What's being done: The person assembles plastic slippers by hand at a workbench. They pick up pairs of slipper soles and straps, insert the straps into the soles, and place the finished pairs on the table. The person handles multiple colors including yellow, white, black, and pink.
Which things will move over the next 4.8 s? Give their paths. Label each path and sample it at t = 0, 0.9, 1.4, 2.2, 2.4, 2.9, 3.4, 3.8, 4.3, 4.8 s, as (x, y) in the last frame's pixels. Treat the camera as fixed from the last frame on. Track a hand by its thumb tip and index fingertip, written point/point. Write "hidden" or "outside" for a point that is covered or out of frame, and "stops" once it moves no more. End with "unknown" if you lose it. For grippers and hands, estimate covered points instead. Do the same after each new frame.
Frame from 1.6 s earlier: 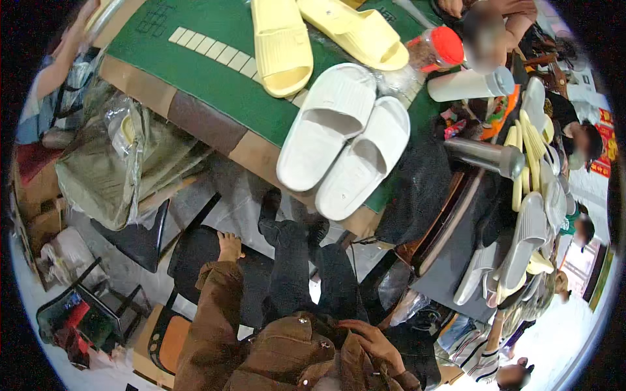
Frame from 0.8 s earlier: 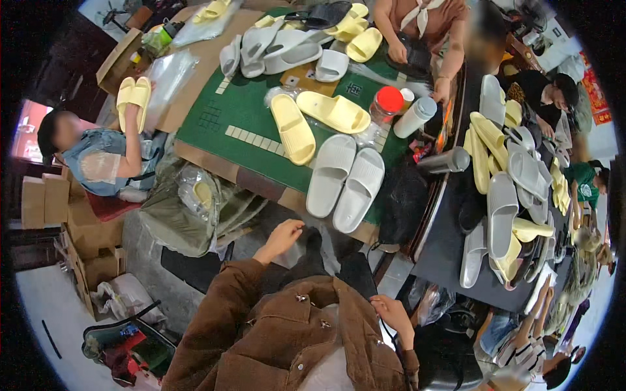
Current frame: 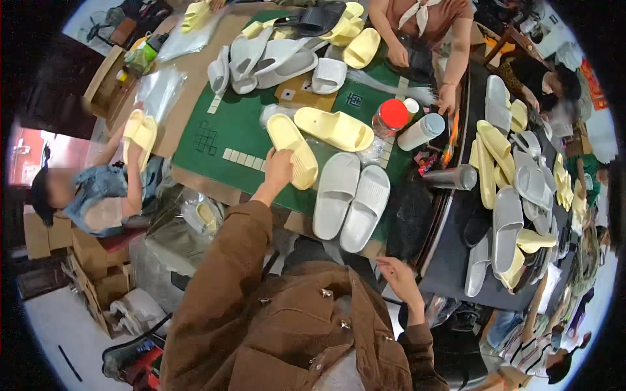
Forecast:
yellow slipper: (291, 151) (256, 215) (373, 210) (373, 216) (384, 226) (335, 208) (323, 201) (327, 203) stops
yellow slipper: (335, 129) (328, 135) (406, 236) (403, 243) (408, 240) (357, 227) (348, 226) (366, 228) stops
pair of light grey slippers: (351, 201) (351, 201) (351, 201) (343, 197) (322, 197) (226, 169) stops
single clear plastic tie: hidden hidden hidden hidden hidden hidden hidden hidden (375, 195) (396, 220)
left hand: (290, 161)/(291, 143) (249, 228)/(248, 219) (384, 228)/(378, 209) (348, 203)/(340, 194) (311, 199)/(307, 193) (222, 171)/(215, 166) (322, 226)/(324, 199) (322, 220)/(327, 202) (350, 181)/(358, 158) (359, 169)/(359, 167)
right hand: (385, 268)/(383, 259) (352, 146)/(353, 144) (418, 233)/(421, 226) (394, 218)/(402, 199) (404, 216)/(410, 205) (359, 206)/(367, 195) (355, 191)/(357, 181) (371, 184)/(370, 180) (387, 208)/(381, 203) (411, 238)/(407, 234)

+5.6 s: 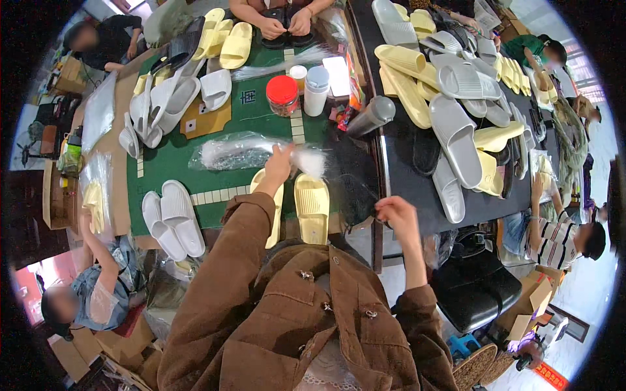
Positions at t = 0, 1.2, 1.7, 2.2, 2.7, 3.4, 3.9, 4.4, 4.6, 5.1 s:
yellow slipper: (268, 203) (268, 203) (268, 203) (263, 207) (280, 206) (281, 210) (281, 208) (280, 204) stops
bag of clear plastic ties: (256, 153) (250, 141) stops
single clear plastic tie: (366, 194) (350, 249) (352, 207) (373, 203) (338, 241) (317, 241) (316, 231) hidden hidden hidden
left hand: (284, 158)/(288, 150) (331, 236)/(343, 219) (316, 238)/(319, 232) (278, 239)/(273, 224) (304, 216)/(293, 192) (257, 245)/(259, 238) (290, 231)/(285, 229) (314, 213)/(293, 201) (316, 210)/(298, 201) (307, 207)/(296, 199)
right hand: (382, 211)/(375, 207) (364, 256)/(356, 255) (350, 231)/(345, 211) (403, 204)/(394, 191) (357, 218)/(344, 207) (321, 236)/(320, 238) (322, 221)/(320, 223) (315, 206)/(315, 204) stops

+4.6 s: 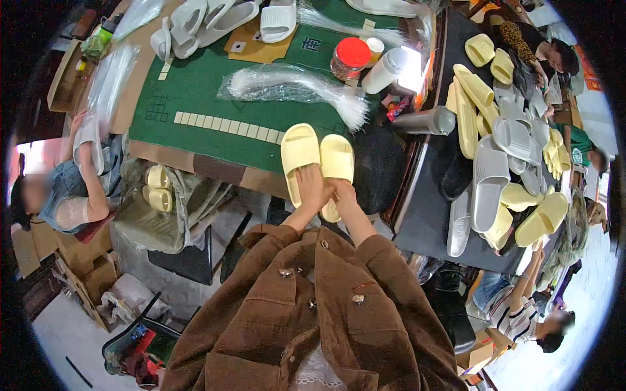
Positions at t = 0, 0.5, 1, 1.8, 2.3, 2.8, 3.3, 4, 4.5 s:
yellow slipper: (336, 173) (334, 185) stops
single clear plastic tie: hidden hidden hidden hidden hidden (321, 174) (327, 154) (325, 157) (322, 164)
left hand: (332, 184)/(319, 167) (323, 177)/(316, 164) (318, 191)/(312, 181) (320, 193)/(311, 183) (320, 197)/(312, 182) (296, 205)/(299, 192) (324, 156)/(326, 147) (317, 159)/(320, 155) (315, 161)/(316, 157)
right hand: (329, 178)/(331, 178) (334, 182)/(331, 180) (356, 159)/(356, 155) (342, 149)/(340, 148) (305, 146)/(315, 144) (326, 143)/(327, 143) (334, 154)/(332, 149) (333, 166)/(330, 150) (330, 166)/(331, 163)

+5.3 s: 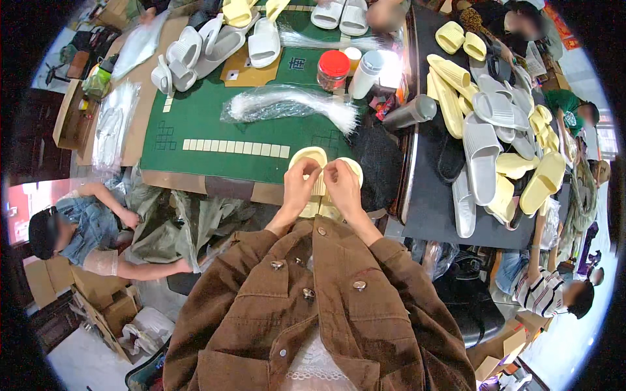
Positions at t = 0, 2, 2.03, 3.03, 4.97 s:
yellow slipper: (307, 182) (307, 182) (307, 182) (307, 182) (293, 161)
yellow slipper: (340, 190) (340, 190) (340, 190) (340, 190) (325, 168)
left hand: (317, 169)/(315, 165) (314, 175)/(315, 173) (314, 175)/(316, 174) (313, 174)/(315, 173) (296, 186)/(294, 171)
right hand: (326, 171)/(330, 169) (324, 177)/(329, 173) (324, 177)/(328, 174) (326, 176)/(329, 173) (489, 154)/(516, 138)

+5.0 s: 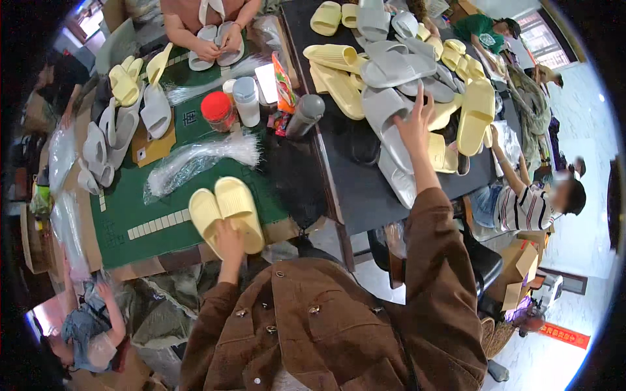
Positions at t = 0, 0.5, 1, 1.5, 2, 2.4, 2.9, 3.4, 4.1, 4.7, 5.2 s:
yellow slipper: (208, 221) (143, 232) (108, 266) stops
yellow slipper: (240, 213) (165, 230) (121, 262) stops
pair of light grey slippers: (393, 100) (404, 94) (307, 212) (230, 206) (222, 185) (177, 206) (166, 216) stops
pair of yellow slippers: hidden hidden (427, 136) (427, 136) (427, 136) (429, 134) (449, 155) (228, 214) (217, 234) (198, 230) (135, 256)
left hand: (234, 232)/(226, 219) (160, 244)/(155, 236) (226, 240)/(225, 231) (223, 241)/(212, 227) (237, 205)/(223, 190) (185, 221)/(175, 210) (209, 225)/(206, 216) (240, 224)/(230, 206) (214, 246)/(199, 231) (248, 228)/(238, 215) (183, 232)/(183, 231)
right hand: (401, 117)/(423, 88) (410, 89)/(404, 75) (333, 214)/(322, 199) (245, 221)/(241, 199) (437, 159)/(442, 148) (433, 134)/(448, 123) (484, 159)/(482, 137) (246, 220)/(248, 187) (254, 215)/(258, 190) (273, 217)/(271, 208) (286, 222)/(283, 217)

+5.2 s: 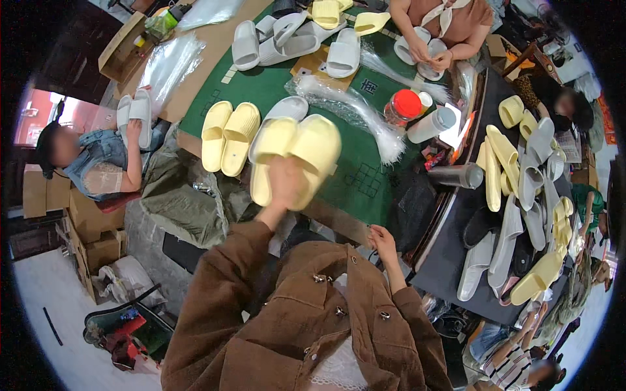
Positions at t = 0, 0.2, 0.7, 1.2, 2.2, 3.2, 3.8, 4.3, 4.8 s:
pair of light grey slippers: (284, 112) (284, 112) (297, 138) (269, 106) (264, 114) stops
pair of yellow slippers: (295, 161) (237, 133) (238, 112) stops
yellow slipper: hidden hidden hidden hidden hidden (318, 187) (324, 186) (293, 169) (224, 116)
yellow slipper: (537, 278) (537, 278) (537, 278) (539, 279) (452, 241) (380, 204) (361, 204) (327, 179) (256, 126)
left hand: (297, 166)/(296, 166) (242, 132)/(240, 131) (300, 177)/(311, 162) (261, 141)/(272, 132) (391, 251)/(403, 201) (303, 186)/(302, 173) (340, 222)/(349, 206) (309, 185)/(308, 183) (244, 127)/(243, 123)
right hand: (373, 231)/(373, 226) (369, 229)/(368, 225) (418, 243)/(417, 235) (506, 293)/(510, 288) (444, 255)/(459, 241) (363, 207)/(368, 193) (364, 214)/(362, 203) (381, 232)/(377, 226) (380, 232)/(377, 225)

